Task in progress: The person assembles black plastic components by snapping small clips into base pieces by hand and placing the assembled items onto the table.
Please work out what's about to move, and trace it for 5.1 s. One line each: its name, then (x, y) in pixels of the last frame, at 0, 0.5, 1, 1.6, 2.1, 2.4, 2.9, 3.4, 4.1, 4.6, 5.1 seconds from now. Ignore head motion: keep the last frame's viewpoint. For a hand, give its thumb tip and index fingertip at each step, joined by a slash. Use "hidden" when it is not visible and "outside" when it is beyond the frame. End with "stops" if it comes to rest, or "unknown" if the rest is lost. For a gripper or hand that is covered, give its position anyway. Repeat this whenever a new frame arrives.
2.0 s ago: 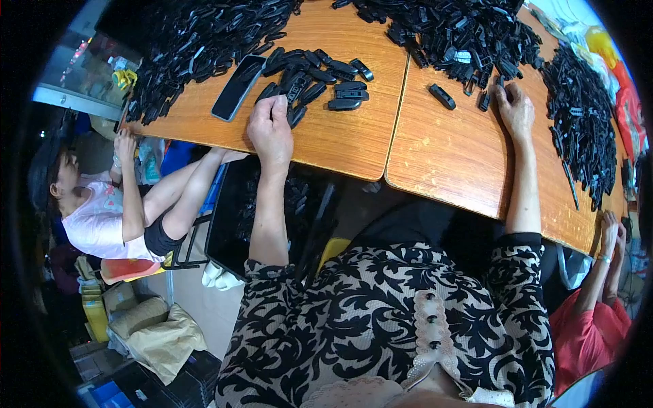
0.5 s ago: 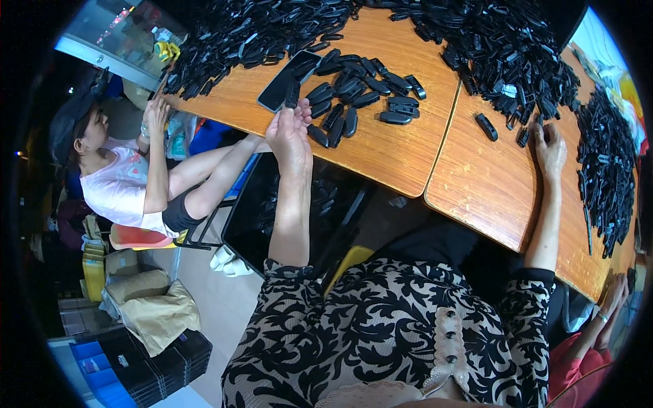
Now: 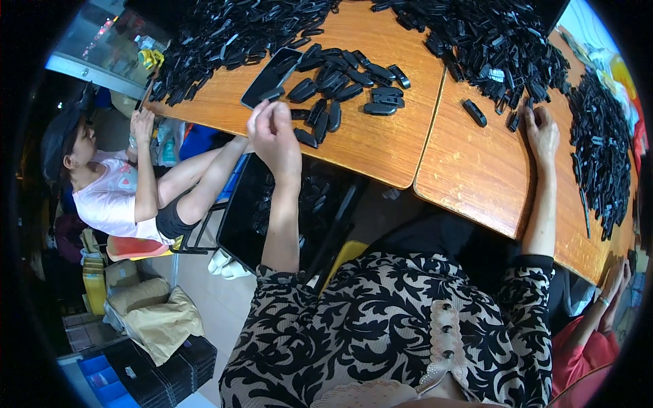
black assembled plastic clip: (271, 96) (289, 93) (289, 93) (289, 93) (289, 93) (289, 93) (289, 93) (295, 98) (288, 125) (288, 126) (270, 149)
small bunch of black clips: (316, 120) (318, 114) (305, 123) (298, 125) (297, 122) (301, 126) hidden hidden hidden hidden hidden
left hand: (283, 106)/(281, 107) (337, 120)/(315, 94) (320, 131)/(310, 116) (307, 127)/(295, 117) (307, 119)/(299, 105) (311, 123)/(301, 110) (271, 146)/(254, 136) (304, 109)/(288, 89) (305, 125)/(287, 115) (304, 126)/(287, 115) (278, 141)/(277, 135)
right hand: (527, 107)/(534, 118) (527, 108)/(533, 118) (527, 107)/(532, 111) (526, 110)/(528, 104) stops

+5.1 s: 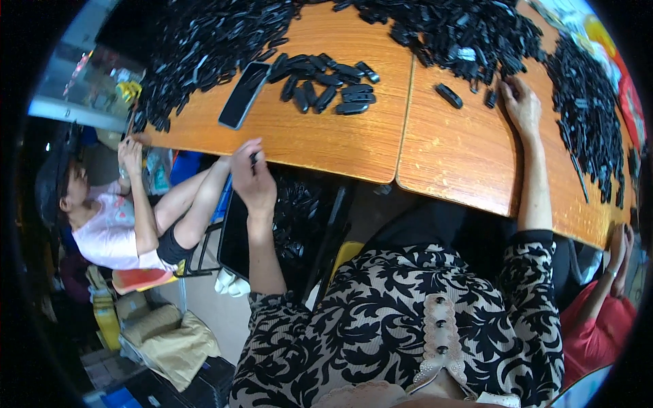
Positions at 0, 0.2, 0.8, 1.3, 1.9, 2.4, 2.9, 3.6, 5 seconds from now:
handful of black clips: (341, 99) (341, 99) (344, 94) (327, 110) (309, 111) (306, 112) (341, 118) (357, 114) (316, 95)
left hand: (260, 152)/(258, 146) (251, 165)/(250, 159) (354, 105)/(343, 67) (345, 126)/(327, 98) (321, 122)/(303, 110) (294, 95)/(295, 92) (334, 95)/(343, 91) (352, 92)/(361, 92) (332, 98)/(310, 81)

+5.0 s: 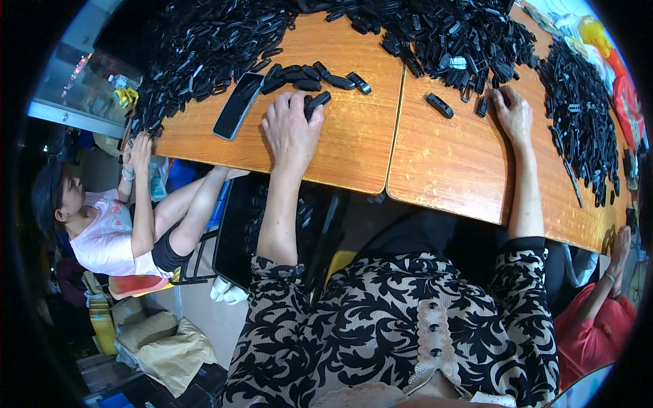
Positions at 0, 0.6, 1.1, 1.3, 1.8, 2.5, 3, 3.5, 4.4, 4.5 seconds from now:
handful of black clips: (307, 107) (298, 101) (266, 126) (266, 144) (237, 201) hidden hidden hidden hidden hidden
cluster of black clips: (292, 76) (292, 76) (292, 76) (292, 76) (292, 76) (292, 76) (292, 76) (287, 98) (266, 129) (272, 127)
left hand: (322, 111)/(301, 93) (308, 103)/(301, 91) (234, 121)/(258, 100) (234, 143)/(252, 120) (215, 208)/(222, 191) (245, 227)/(252, 213) (277, 105)/(265, 94) (315, 97)/(294, 87) (318, 102)/(312, 85) (321, 96)/(315, 78)

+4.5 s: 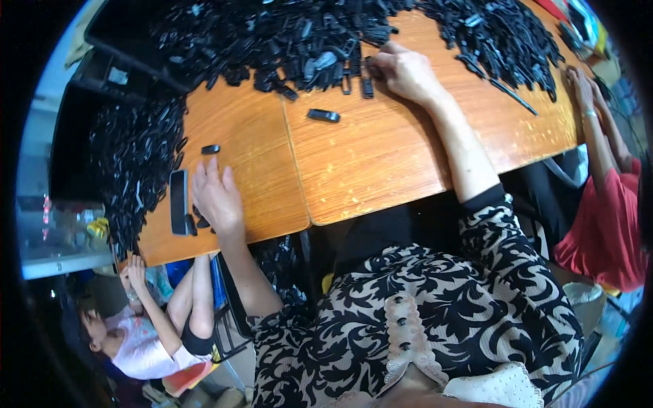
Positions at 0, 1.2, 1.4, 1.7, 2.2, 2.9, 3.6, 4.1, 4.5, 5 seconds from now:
black slotted clip insert: hidden (373, 106) (376, 120) (376, 120) (349, 138) (362, 107) (361, 110) (363, 103) (252, 85) (348, 111)
black plastic base piece: hidden hidden (288, 97) (306, 87) (337, 97) (355, 108) (357, 111) (360, 104) (252, 86) (348, 112)
black plastic base piece: (367, 87) (367, 87) (367, 87) (367, 87) (367, 87) (367, 87) (367, 87) (362, 93) (358, 97) (393, 104)
left hand: (230, 165)/(218, 152) (257, 113)/(254, 100) (282, 92)/(288, 76) (306, 97)/(304, 84) (340, 107)/(341, 91) (357, 121)/(361, 103) (365, 122)/(366, 105) (377, 120)/(377, 95) (270, 75)/(271, 71) (349, 100)/(374, 87)
right hand: (384, 69)/(378, 60) (369, 71)/(374, 70) (375, 67)/(377, 67) (378, 116)/(362, 116) (359, 139)/(346, 130) (363, 104)/(365, 118) (360, 105)/(367, 111) (372, 100)/(367, 117) (359, 88)/(350, 81) (372, 76)/(360, 67)

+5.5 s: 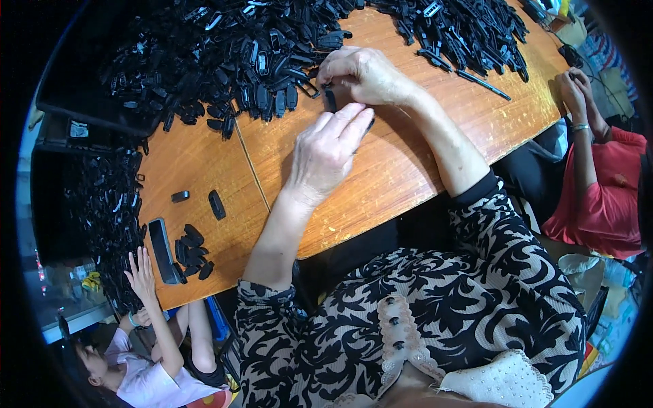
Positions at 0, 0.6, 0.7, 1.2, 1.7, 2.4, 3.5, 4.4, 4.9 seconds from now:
black slotted clip insert: (294, 132) (279, 129) (275, 127) (279, 126) (287, 128) (272, 128) hidden (273, 125) (283, 127)
black plastic base piece: (294, 132) (279, 129) (276, 127) (279, 126) (287, 128) (272, 128) hidden (273, 125) (283, 127)
black plastic base piece: (367, 122) (295, 112) (296, 110) (295, 116) (298, 118) (286, 123) hidden hidden hidden
black slotted clip insert: (329, 97) (307, 84) (306, 103) (300, 112) (302, 115) (288, 123) hidden hidden hidden
black plastic base piece: hidden hidden hidden hidden hidden hidden (269, 104) (290, 119) (296, 121)
black slotted clip insert: hidden hidden hidden hidden hidden hidden hidden (303, 101) (301, 116)
left hand: (350, 134)/(372, 111) (301, 125)/(298, 105) (306, 124)/(299, 106) (308, 126)/(285, 127) (313, 126)/(302, 112) (304, 132)/(298, 115) (264, 117)/(265, 102) (299, 132)/(281, 128) (313, 128)/(296, 119)
right hand: (337, 80)/(323, 79) (319, 80)/(318, 89) (312, 102)/(313, 110) (300, 111)/(307, 121) (302, 108)/(310, 117) (295, 120)/(308, 123) (306, 116)/(315, 109) (301, 99)/(307, 114) (300, 112)/(309, 124)

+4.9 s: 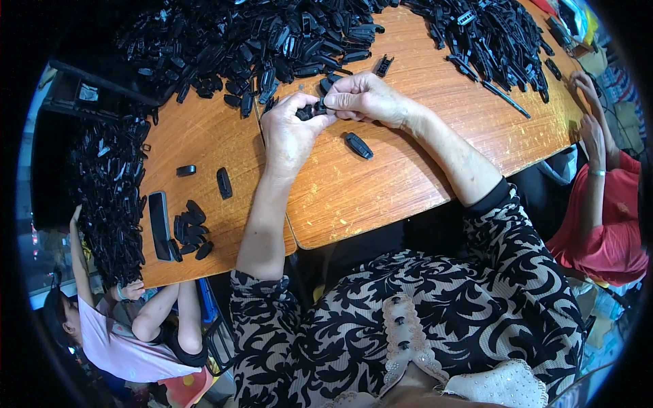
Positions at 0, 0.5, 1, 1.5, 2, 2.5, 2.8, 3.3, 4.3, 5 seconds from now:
black slotted clip insert: (303, 113) (304, 114) (296, 116) (282, 117) hidden hidden hidden hidden hidden hidden
black plastic base piece: (303, 113) (304, 114) (296, 116) (282, 117) hidden hidden hidden hidden hidden hidden
black plastic base piece: (317, 108) (318, 111) (312, 113) (305, 114) hidden hidden hidden hidden hidden hidden
black slotted clip insert: (324, 104) (324, 109) (316, 113) (310, 114) hidden hidden hidden hidden hidden hidden
black plastic base piece: hidden hidden hidden hidden (327, 85) (320, 104) (311, 111) (325, 98) hidden (274, 93)
left hand: (334, 118)/(317, 107) (339, 118)/(326, 111) (330, 122)/(323, 110) (318, 123)/(313, 109) (245, 139)/(241, 123) (318, 96)/(303, 92) (296, 94)/(285, 99) (333, 106)/(326, 100) (309, 106)/(306, 93) (258, 81)/(269, 69)
right hand: (323, 100)/(331, 113) (327, 105)/(336, 116) (322, 109)/(336, 120) (315, 106)/(330, 122) (367, 86)/(351, 76) (348, 98)/(339, 90) (334, 69)/(332, 82) (334, 84)/(336, 92) (313, 103)/(316, 109) (407, 45)/(404, 41)

